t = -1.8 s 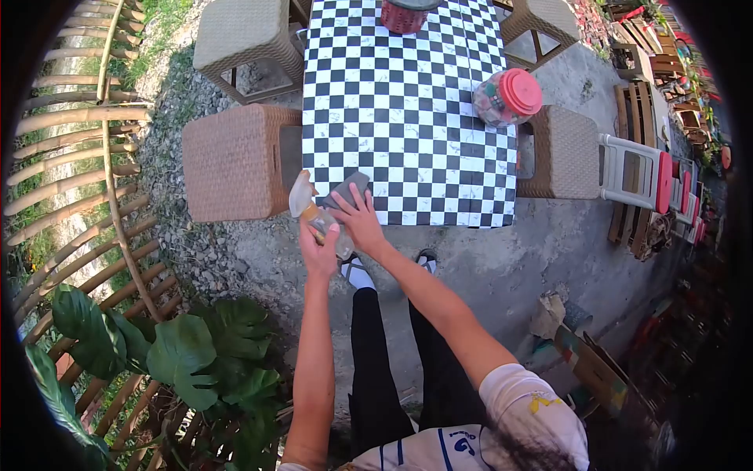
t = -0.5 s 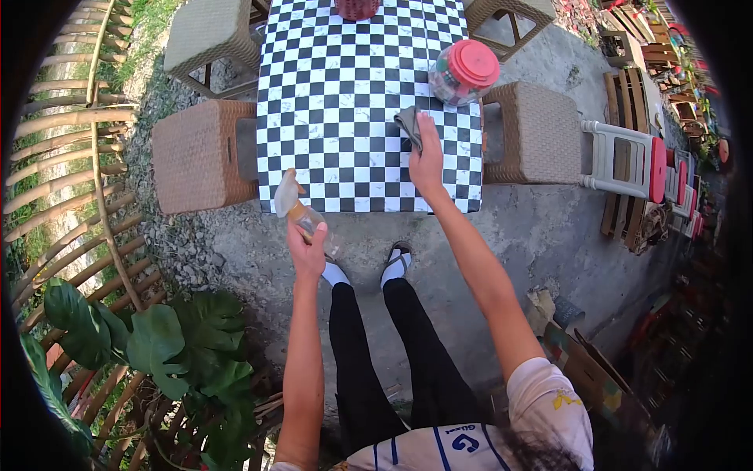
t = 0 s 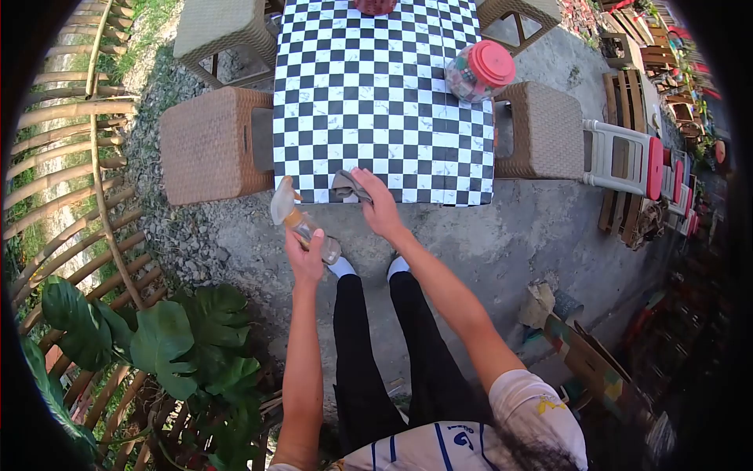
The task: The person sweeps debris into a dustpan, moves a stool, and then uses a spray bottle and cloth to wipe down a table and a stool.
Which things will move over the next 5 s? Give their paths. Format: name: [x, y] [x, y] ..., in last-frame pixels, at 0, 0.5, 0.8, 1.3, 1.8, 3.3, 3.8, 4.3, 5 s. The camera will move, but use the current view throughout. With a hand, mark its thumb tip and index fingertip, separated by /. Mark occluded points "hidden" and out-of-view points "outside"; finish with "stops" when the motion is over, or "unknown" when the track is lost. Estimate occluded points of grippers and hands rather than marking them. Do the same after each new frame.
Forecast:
clear spray bottle: [301, 225] [338, 225] [370, 222] [392, 222] [398, 239] [680, 180] [702, 199] [701, 124] hidden
folded gray cloth: [348, 186] [407, 199] [483, 165] [500, 175] [447, 233] [677, 185] [704, 184] [697, 110] hidden
left hand: [319, 230]/[303, 213] [355, 233]/[341, 216] [389, 233]/[373, 214] [412, 236]/[395, 215] [425, 253]/[402, 231] [681, 207]/[676, 175] [704, 204]/[702, 180] [698, 119]/[697, 106] unknown
right hand: [367, 197]/[355, 172] [412, 220]/[403, 194] [483, 186]/[483, 162] [494, 198]/[501, 173] [450, 241]/[445, 219] [684, 190]/[674, 170] [707, 195]/[702, 183] [705, 119]/[697, 108] unknown

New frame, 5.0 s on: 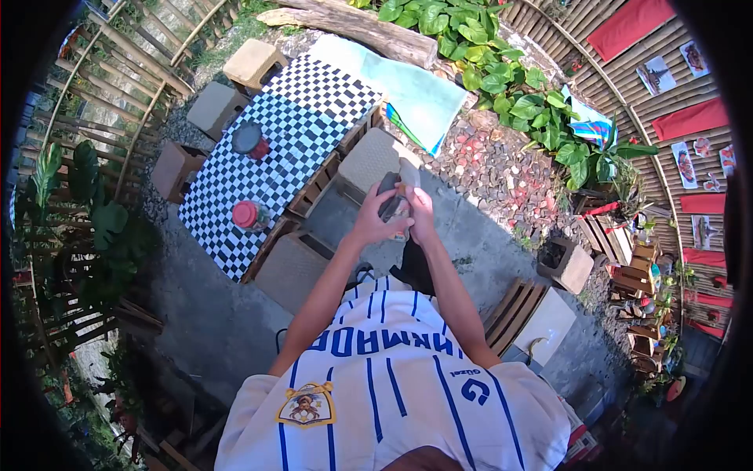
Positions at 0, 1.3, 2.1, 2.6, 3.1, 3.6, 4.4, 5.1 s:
clear spray bottle: [407, 194] [275, 153] [273, 141] [281, 128] [302, 115] [336, 102] [355, 103] [308, 100]
folded gray cloth: [388, 195] [292, 138] [279, 140] [310, 111] [306, 109] [318, 105] [311, 111] [272, 130]
left hand: [407, 220]/[399, 191] [277, 148]/[271, 151] [276, 138]/[273, 141] [284, 126]/[277, 128] [305, 113]/[304, 113] [321, 108]/[317, 106] [316, 115]/[309, 111] [279, 133]/[271, 130]
right hand: [405, 188]/[395, 185] [290, 144]/[285, 135] [280, 142]/[269, 139] [305, 112]/[303, 108] [308, 121]/[302, 111] [332, 102]/[332, 94] [347, 98]/[351, 101] [298, 96]/[302, 97]

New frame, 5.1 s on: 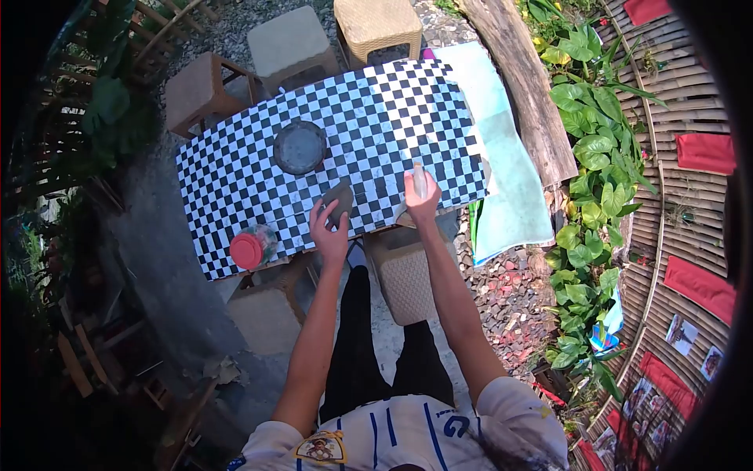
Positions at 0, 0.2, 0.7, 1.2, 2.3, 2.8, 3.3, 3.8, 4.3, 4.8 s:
clear spray bottle: [415, 192] [442, 177] [401, 167] [427, 227] [482, 469] outside outside outside outside outside
folded gray cloth: [339, 201] [344, 186] [347, 174] [411, 204] outside outside outside outside outside outside
left hand: [346, 214]/[337, 201] [351, 199]/[344, 185] [352, 187]/[347, 173] [404, 216]/[416, 202] outside/[485, 468] outside outside outside outside outside
right hand: [407, 174]/[411, 177] [445, 147]/[448, 150] [387, 154]/[394, 157] [421, 211]/[420, 206] outside outside outside outside outside outside

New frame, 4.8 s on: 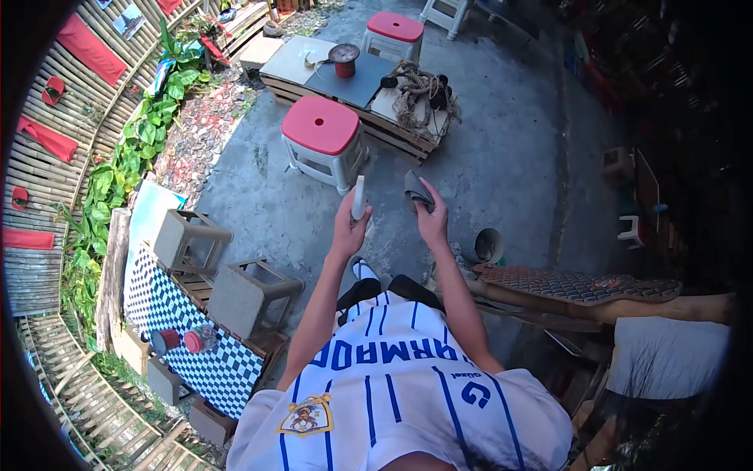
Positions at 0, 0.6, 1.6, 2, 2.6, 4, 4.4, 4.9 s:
clear spray bottle: [359, 203] [395, 303] [360, 419] [335, 449] [273, 466] outside outside [168, 462]
folded gray cloth: [418, 191] [448, 285] [408, 410] [379, 442] [314, 469] outside outside [187, 469]
left hand: [370, 208]/[361, 187] [408, 306]/[392, 286] [369, 421]/[358, 408] [341, 451]/[334, 442] [280, 470]/[270, 461] outside outside [170, 464]/[164, 456]
right hand: [417, 199]/[420, 179] [448, 288]/[451, 269] [406, 412]/[411, 402] [376, 445]/[381, 435] outside/[316, 465] outside outside [187, 470]/[187, 466]

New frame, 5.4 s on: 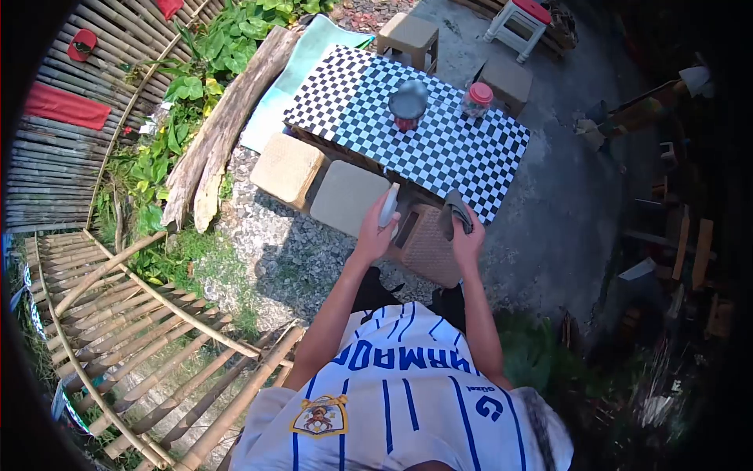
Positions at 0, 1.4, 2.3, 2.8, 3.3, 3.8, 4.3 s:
clear spray bottle: [388, 210] [260, 162] [272, 143] [314, 115] [314, 118] [298, 120] [282, 124]
folded gray cloth: [455, 213] [318, 167] [335, 149] [363, 97] [336, 131] [320, 122] [319, 109]
left hand: [397, 215]/[389, 193] [263, 162]/[264, 147] [277, 141]/[278, 134] [319, 113]/[316, 110] [317, 114]/[316, 111] [300, 114]/[298, 112] [283, 119]/[282, 117]
right hand: [455, 214]/[462, 203] [314, 170]/[324, 159] [331, 149]/[338, 147] [366, 106]/[366, 92] [344, 135]/[334, 125] [327, 132]/[318, 121] [323, 120]/[316, 107]

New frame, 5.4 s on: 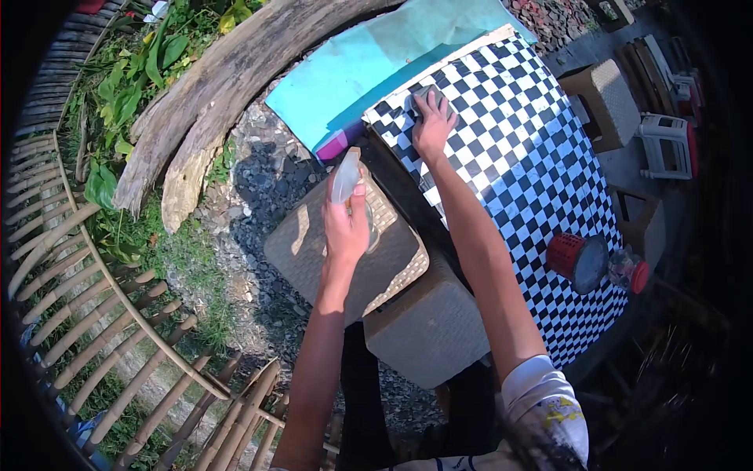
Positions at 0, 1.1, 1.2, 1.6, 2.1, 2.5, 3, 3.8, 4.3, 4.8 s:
clear spray bottle: [351, 191] [426, 253] [432, 259] [449, 263] [488, 224] [474, 194] [452, 174] [436, 162] [440, 178] [456, 220]
folded gray cloth: [425, 100] [515, 237] [487, 238] [514, 239] [558, 181] [480, 131] [540, 132] [515, 105] [561, 149] [484, 213]
left hand: [359, 183]/[353, 164] [438, 254]/[431, 229] [444, 259]/[437, 235] [461, 265]/[452, 238] [499, 222]/[489, 200] [484, 191]/[473, 166] [460, 169]/[451, 146] [443, 156]/[434, 135] [448, 173]/[436, 149] [462, 206]/[450, 180]
right hand: [424, 122]/[416, 95] [509, 255]/[516, 229] [480, 262]/[481, 235] [513, 254]/[516, 230] [558, 196]/[567, 175] [482, 153]/[474, 128] [534, 145]/[538, 125] [509, 121]/[507, 100] [561, 166]/[561, 144] [498, 231]/[490, 211]

